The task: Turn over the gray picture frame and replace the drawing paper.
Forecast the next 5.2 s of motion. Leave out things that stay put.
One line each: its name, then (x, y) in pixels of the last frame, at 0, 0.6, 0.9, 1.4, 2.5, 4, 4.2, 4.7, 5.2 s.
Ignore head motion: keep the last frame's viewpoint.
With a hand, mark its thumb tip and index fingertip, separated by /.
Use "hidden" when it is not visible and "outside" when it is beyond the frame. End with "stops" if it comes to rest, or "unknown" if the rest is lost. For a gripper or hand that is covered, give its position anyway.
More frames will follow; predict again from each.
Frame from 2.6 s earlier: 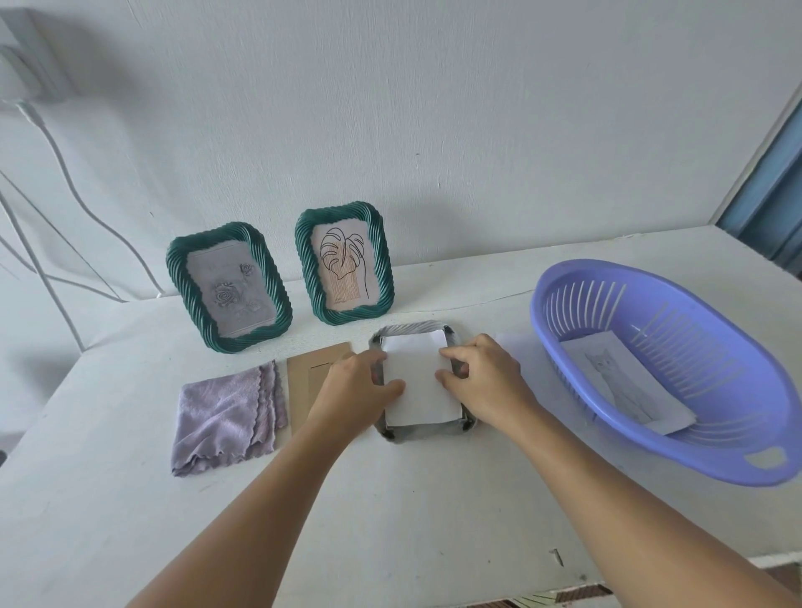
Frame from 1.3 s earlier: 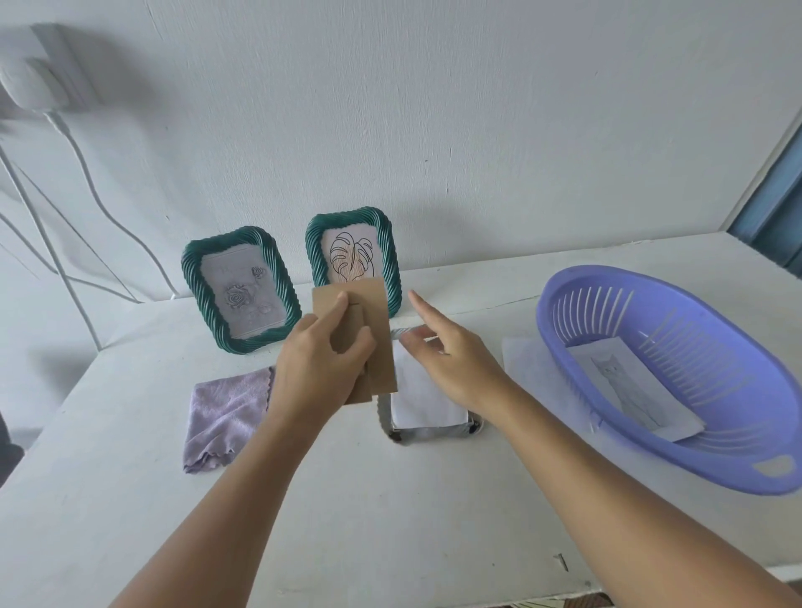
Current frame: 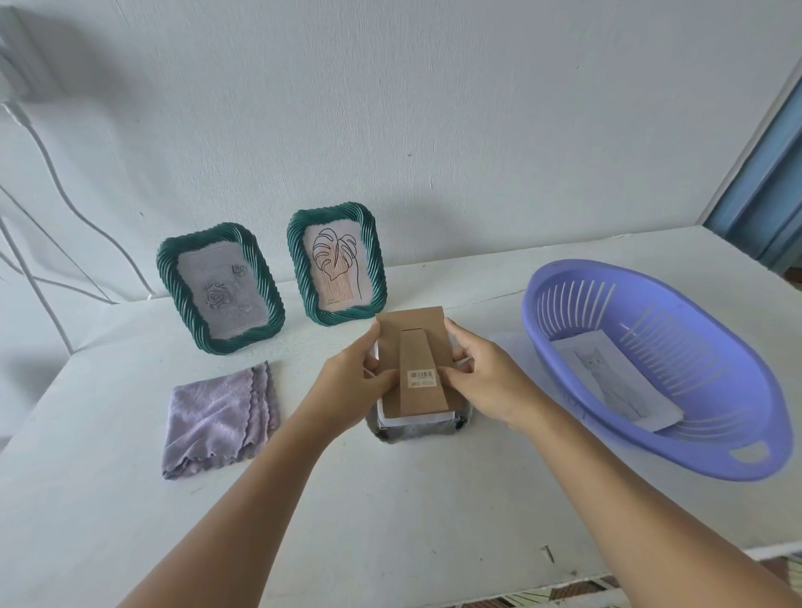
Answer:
brown cardboard frame backing: (416, 362) (413, 368) (414, 372) (414, 378) stops
left hand: (395, 368)/(375, 318) (393, 372)/(375, 321) (395, 379)/(381, 332) (396, 386)/(380, 388) (388, 356)/(378, 356) (391, 358)/(373, 337) stops
right hand: (431, 365)/(440, 310) (430, 370)/(442, 317) (429, 376)/(440, 326) (431, 378)/(437, 355) (435, 347)/(442, 324) (437, 347)/(445, 325) (437, 347)/(444, 326) (436, 347)/(439, 325) (436, 348)/(437, 328)

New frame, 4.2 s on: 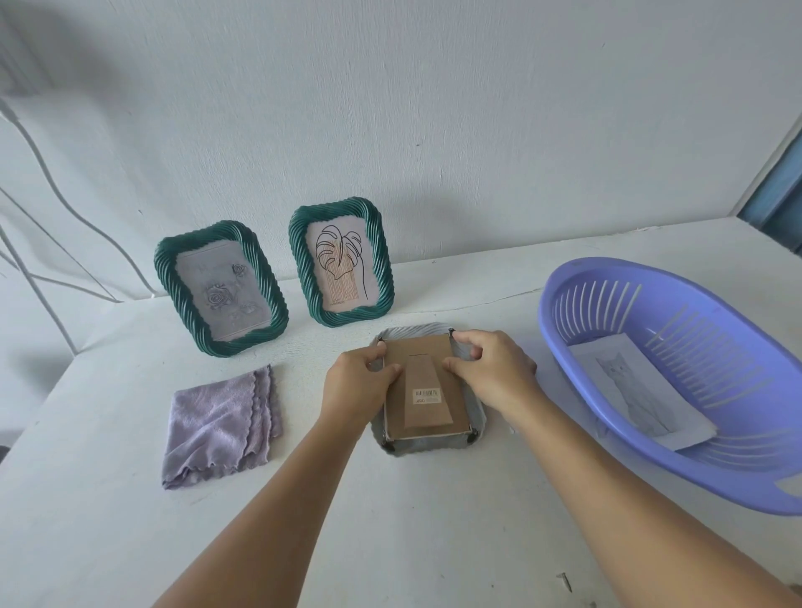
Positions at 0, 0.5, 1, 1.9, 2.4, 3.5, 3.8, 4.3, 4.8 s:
left hand: (398, 362)/(379, 342) (396, 363)/(380, 342) (396, 363)/(380, 342) (389, 368)/(381, 347) (386, 444)/(379, 417) (397, 436)/(387, 438) (392, 424)/(387, 429) (414, 398)/(415, 361) (417, 398)/(414, 361)
right hand: (446, 352)/(454, 328) (446, 351)/(448, 328) (445, 353)/(446, 331) (416, 364)/(419, 338) (395, 411)/(413, 349) (395, 412)/(414, 351) (395, 411)/(413, 349) (412, 403)/(424, 352) (457, 431)/(431, 373)

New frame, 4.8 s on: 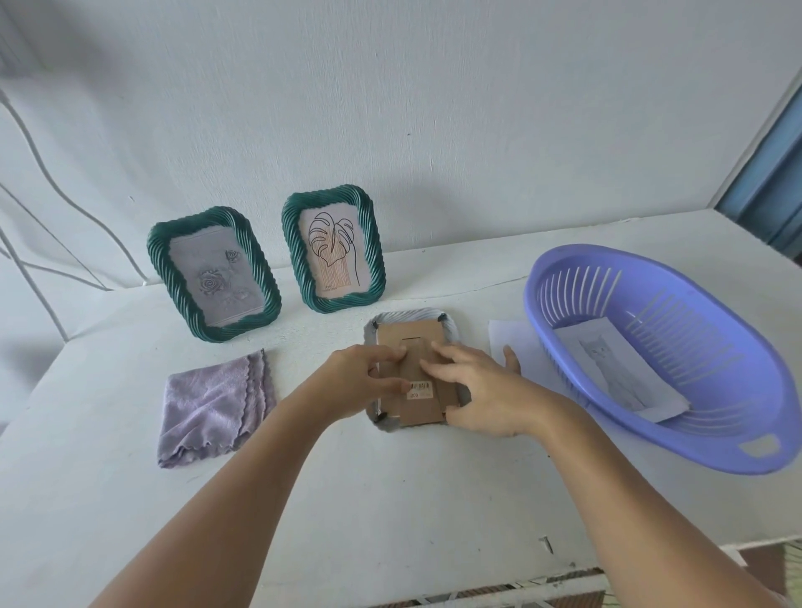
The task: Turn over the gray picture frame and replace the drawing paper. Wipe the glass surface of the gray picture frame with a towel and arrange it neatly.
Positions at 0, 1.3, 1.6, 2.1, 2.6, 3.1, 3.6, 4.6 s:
gray picture frame: (416, 370) (417, 370) (406, 366) (382, 341) (359, 292) (344, 338) (364, 356) (373, 385)
brown cardboard frame backing: (416, 371) (416, 370) (405, 367) (384, 345) (367, 298) hidden hidden hidden
cat drawing paper: hidden hidden hidden hidden hidden (345, 331) (364, 352) (371, 382)
left hand: (409, 379)/(406, 345) (381, 358)/(345, 326) (389, 360)/(367, 333) (357, 347)/(321, 288) (365, 271)/(315, 240) (304, 303)/(308, 271) (324, 354)/(298, 301) (340, 384)/(323, 347)
right hand: (446, 409)/(421, 355) (457, 350)/(464, 323) (452, 347)/(447, 314) (432, 334)/(427, 283) (408, 291)/(429, 232) (370, 314)/(377, 254) (394, 330)/(404, 282) (394, 356)/(404, 321)

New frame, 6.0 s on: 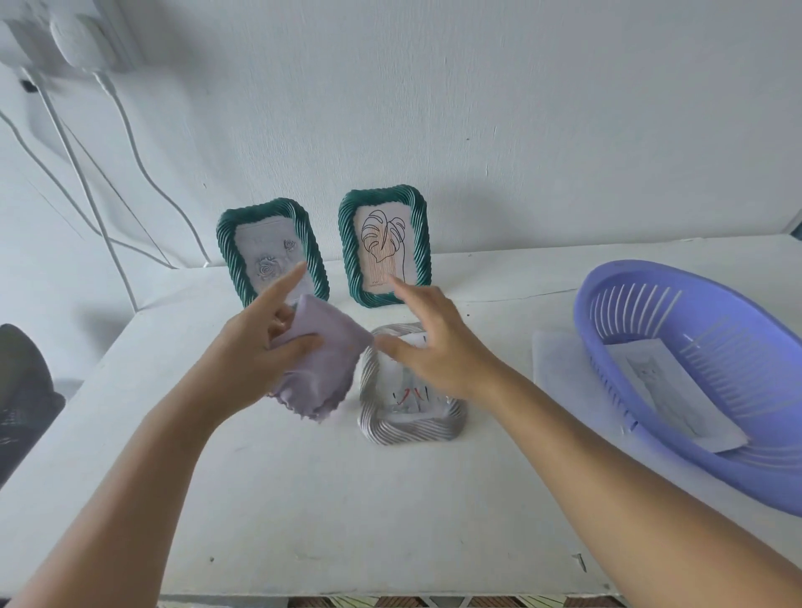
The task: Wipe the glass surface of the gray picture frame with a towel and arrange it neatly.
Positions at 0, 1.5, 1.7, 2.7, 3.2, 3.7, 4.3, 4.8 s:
lilac cloth towel: (320, 356) (413, 371) (405, 366) (417, 366) (402, 364) (402, 366) (416, 366) (428, 367)
left hand: (314, 335)/(305, 259) (389, 397)/(365, 324) (381, 424)/(367, 336) stops
right hand: (379, 334)/(391, 271) (409, 338)/(408, 316) (398, 364)/(397, 344) (424, 354)/(413, 345) (404, 355)/(393, 348) (398, 360)/(384, 350) (417, 356)/(402, 344) (436, 357)/(430, 349)

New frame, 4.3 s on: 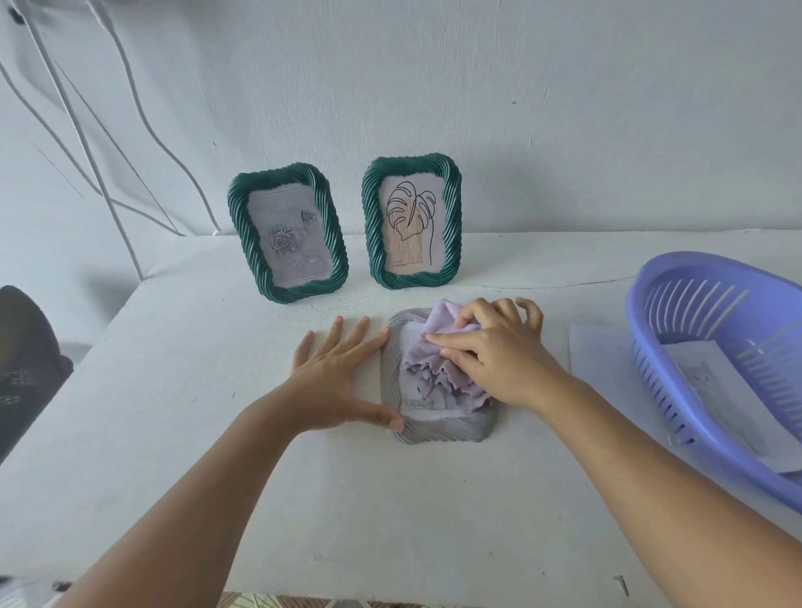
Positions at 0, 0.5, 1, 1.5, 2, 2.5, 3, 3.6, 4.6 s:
lilac cloth towel: (445, 359) (457, 360) (459, 358) (450, 353) (433, 376) (453, 391) (461, 397) (440, 377) (443, 376)
right hand: (444, 346)/(428, 333) (465, 348)/(457, 339) (467, 338)/(466, 336) (453, 340)/(446, 332) (428, 371)/(412, 356) (446, 384)/(425, 370) (455, 381)/(435, 369) (431, 370)/(413, 357) (438, 370)/(420, 356)

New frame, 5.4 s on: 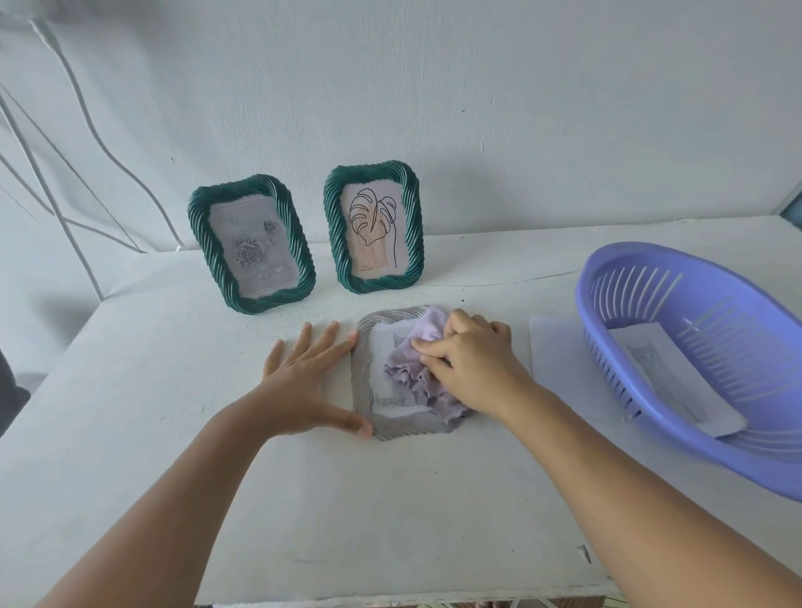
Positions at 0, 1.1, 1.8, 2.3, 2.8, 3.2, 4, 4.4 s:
gray picture frame: (403, 374) (405, 371) (405, 371) (405, 371) (405, 371) (405, 371) (413, 343) (405, 325)
lilac cloth towel: (422, 364) (421, 359) (393, 349) (228, 387) (228, 383) (220, 384) stops
cat drawing paper: hidden hidden hidden hidden hidden (404, 367) (411, 339) (403, 320)
left hand: (373, 430)/(357, 329) (387, 337)/(367, 294) (351, 341)/(347, 304) (186, 380)/(170, 356) (189, 376)/(160, 331) (352, 340)/(336, 310) (377, 338)/(349, 283) (373, 329)/(342, 255)
right hand: (422, 352)/(408, 343) (452, 331)/(443, 296) (424, 309)/(419, 268) (253, 336)/(247, 303) (265, 335)/(262, 302) (421, 311)/(431, 279) (440, 308)/(451, 271) (433, 317)/(459, 252)

